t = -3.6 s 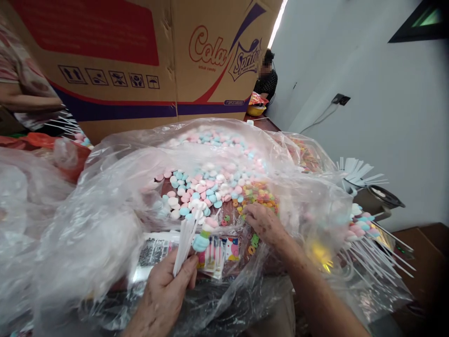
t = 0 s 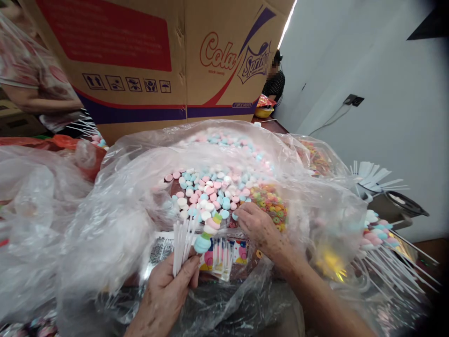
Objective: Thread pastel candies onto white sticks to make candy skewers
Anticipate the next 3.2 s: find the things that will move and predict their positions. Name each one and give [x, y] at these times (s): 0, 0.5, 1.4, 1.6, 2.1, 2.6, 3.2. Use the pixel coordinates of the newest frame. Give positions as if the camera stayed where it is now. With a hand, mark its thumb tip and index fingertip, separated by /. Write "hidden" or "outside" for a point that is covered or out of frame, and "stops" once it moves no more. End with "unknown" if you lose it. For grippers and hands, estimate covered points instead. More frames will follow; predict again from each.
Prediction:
bundle of white sticks: [182, 245] [182, 245] [185, 244] [184, 244] [192, 244] [207, 246] [208, 247]
white skewer stick with candies: [204, 241] [205, 241] [207, 241] [206, 240] [211, 242] [218, 241] [220, 242]
yellow-green ring candy: [217, 218] [217, 219] [221, 220] [219, 219] [226, 221] [230, 223] [230, 223]
left hand: [199, 257]/[195, 286] [197, 257]/[192, 287] [200, 258]/[196, 286] [200, 257]/[196, 284] [204, 258]/[199, 286] [208, 256]/[206, 276] [207, 257]/[203, 279]
right hand: [240, 217]/[235, 220] [240, 210]/[236, 212] [242, 215]/[234, 213] [240, 216]/[234, 216] [240, 218]/[231, 220] [242, 212]/[243, 207] [237, 218]/[233, 207]

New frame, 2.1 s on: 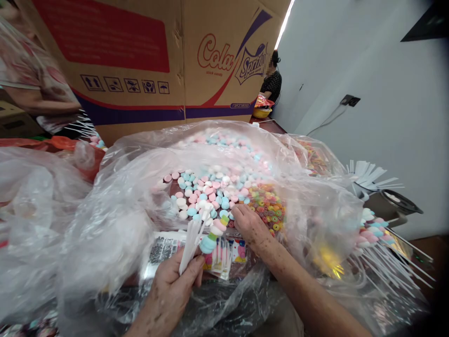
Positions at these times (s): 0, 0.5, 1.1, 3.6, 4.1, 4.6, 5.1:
bundle of white sticks: [191, 243] [206, 245] [207, 246] hidden hidden [188, 231] [195, 242]
white skewer stick with candies: [210, 241] [217, 240] [219, 241] [388, 230] hidden hidden hidden
blue and white candy pieces: hidden [238, 212] [232, 215] [374, 220] hidden hidden hidden
left hand: [203, 256]/[198, 284] [207, 255]/[205, 275] [206, 256]/[202, 278] unknown
right hand: [239, 217]/[230, 220] [240, 211]/[241, 207] [235, 217]/[231, 207] [409, 242]/[397, 243] [379, 221]/[371, 220] [306, 218]/[298, 211] [216, 236]/[221, 251]

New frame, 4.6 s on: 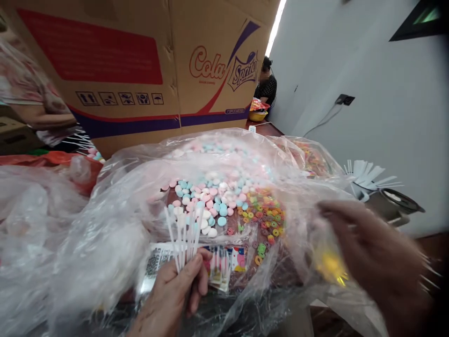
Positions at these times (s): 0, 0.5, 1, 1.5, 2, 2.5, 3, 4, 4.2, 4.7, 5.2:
bundle of white sticks: [184, 242] [192, 253] [189, 251] [173, 244] [171, 247] [175, 247] [181, 249] [202, 249] [202, 248] [203, 249] [197, 245]
white skewer stick with candies: hidden [217, 242] [218, 243] [200, 239] [198, 240] [203, 237] [207, 239] [217, 243] [215, 245] [214, 251] [214, 240]
blue candy pieces: hidden hidden [221, 221] [221, 221] [220, 220] [219, 220] [222, 221] [232, 221] [230, 223] [211, 252] [210, 248]
left hand: [203, 251]/[211, 267] [209, 268]/[209, 307] [208, 260]/[207, 276] [196, 254]/[193, 284] [193, 257]/[192, 275] [195, 257]/[197, 268] [198, 261]/[195, 287] [208, 263]/[203, 285] [206, 262]/[200, 286] [205, 262]/[205, 278] [202, 261]/[196, 289]
right hand: [303, 225]/[294, 218] [212, 247]/[218, 262] [219, 240]/[220, 251] [229, 216]/[222, 217] [228, 219]/[220, 217] [225, 224]/[219, 224] [223, 223]/[215, 221] [234, 219]/[230, 212] [231, 223]/[227, 215] [219, 252]/[206, 237] [256, 222]/[251, 225]

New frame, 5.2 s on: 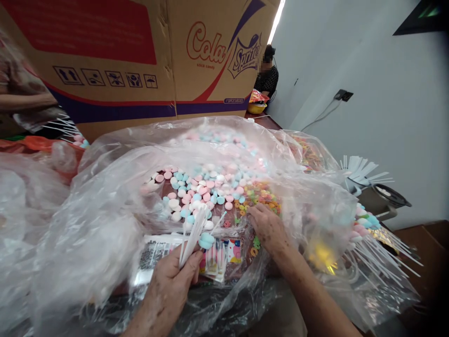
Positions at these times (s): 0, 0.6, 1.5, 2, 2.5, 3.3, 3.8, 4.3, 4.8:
bundle of white sticks: [194, 238] [193, 241] [208, 242] [208, 243] [191, 240] [187, 241] stops
white skewer stick with candies: [211, 233] [213, 235] [220, 239] [219, 240] [211, 232] [207, 233] stops
blue candy pieces: [206, 241] [207, 244] [215, 246] [216, 245] [206, 240] [201, 241] stops
orange ring candy: hidden hidden [236, 223] [225, 229] [212, 230] [209, 231] stops
pink candy pieces: hidden hidden hidden hidden hidden [229, 207] [234, 215] [227, 211] [227, 213]
left hand: [198, 253]/[192, 281] [199, 255]/[193, 282] [207, 256]/[206, 274] [209, 256]/[208, 274] [197, 254]/[194, 278] [195, 255]/[191, 276] [194, 256]/[188, 282] stops
right hand: [252, 215]/[247, 218] [245, 214]/[238, 217] [236, 222]/[239, 218] [228, 234]/[227, 235] [230, 206]/[228, 209] [232, 207]/[228, 209] [239, 216]/[237, 219] [229, 210]/[226, 211] [231, 213]/[228, 215]

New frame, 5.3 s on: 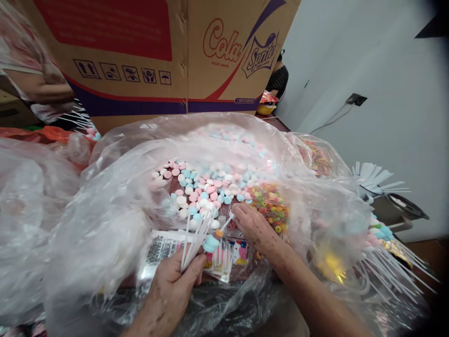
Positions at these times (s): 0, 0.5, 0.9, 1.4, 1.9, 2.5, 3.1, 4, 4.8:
bundle of white sticks: [196, 241] [204, 239] [208, 238] [207, 238] [205, 241] [194, 236] [209, 246] [221, 252] [216, 253]
white skewer stick with candies: [217, 236] [220, 236] [222, 234] [221, 234] [218, 239] [215, 237] [225, 245] [236, 256] [234, 260]
blue candy pieces: [210, 244] [214, 243] [216, 242] [216, 241] [214, 245] [211, 243] [220, 252] [231, 263] [227, 265]
orange ring candy: [219, 234] [221, 234] [224, 233] [222, 232] [219, 234] [216, 236] [225, 244] [237, 256] [216, 243]
pink candy pieces: [232, 213] [242, 209] [240, 213] [232, 216] [221, 232] [221, 227] [233, 237] [243, 248] [238, 255]
green ring candy: hidden hidden hidden hidden hidden [263, 244] [266, 238] [254, 235] [246, 248]
left hand: [202, 256]/[195, 282] [208, 255]/[202, 276] [210, 254]/[208, 274] [211, 252]/[210, 271] [208, 255]/[203, 277] [207, 253]/[202, 280] [214, 262]/[207, 288] [223, 270]/[216, 297] [222, 266]/[212, 295]
right hand: [236, 216]/[232, 222] [242, 209]/[245, 208] [241, 213]/[240, 210] [233, 219]/[228, 210] [224, 237]/[213, 225] [270, 237]/[266, 241] [265, 242]/[263, 241] [258, 239]/[252, 235] [248, 256]/[244, 246]

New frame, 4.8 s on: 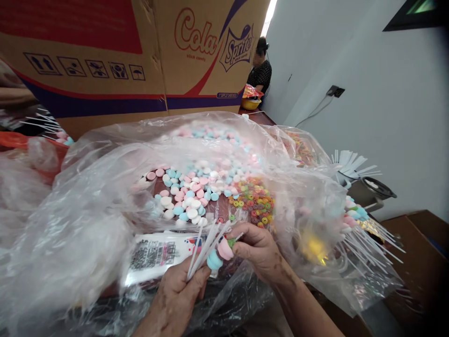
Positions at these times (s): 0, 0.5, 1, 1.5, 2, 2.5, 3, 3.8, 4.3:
bundle of white sticks: [203, 251] [157, 239] [147, 237] [160, 239] [161, 240] [165, 239] [168, 243] [188, 244] [188, 242]
white skewer stick with candies: [220, 256] [187, 235] [178, 233] [189, 236] [189, 237] [193, 237] [194, 238] [205, 240] [205, 238]
blue candy pieces: [215, 261] [183, 242] [173, 242] [184, 244] [185, 245] [188, 245] [189, 247] [199, 247] [198, 244]
orange ring candy: [202, 241] [187, 234] [178, 232] [189, 235] [189, 236] [193, 236] [194, 238] [205, 239] [205, 237]
pink candy pieces: [225, 250] [191, 226] [182, 224] [193, 227] [194, 228] [197, 228] [199, 230] [210, 232] [210, 230]
green ring candy: [232, 242] [196, 216] [187, 213] [198, 217] [199, 218] [203, 218] [204, 220] [216, 224] [215, 222]
left hand: [209, 263]/[200, 292] [182, 249]/[179, 279] [173, 249]/[171, 273] [183, 252]/[179, 279] [182, 252]/[178, 280] [185, 252]/[181, 280] [188, 255]/[181, 283] [193, 258]/[190, 277] [194, 256]/[191, 276]
right hand: [233, 250]/[230, 241] [216, 216]/[208, 211] [228, 210]/[221, 209] [229, 211]/[224, 212] [237, 213]/[229, 210] [227, 206]/[223, 206] [225, 211]/[221, 213] [226, 210]/[226, 206] [221, 215]/[218, 209]

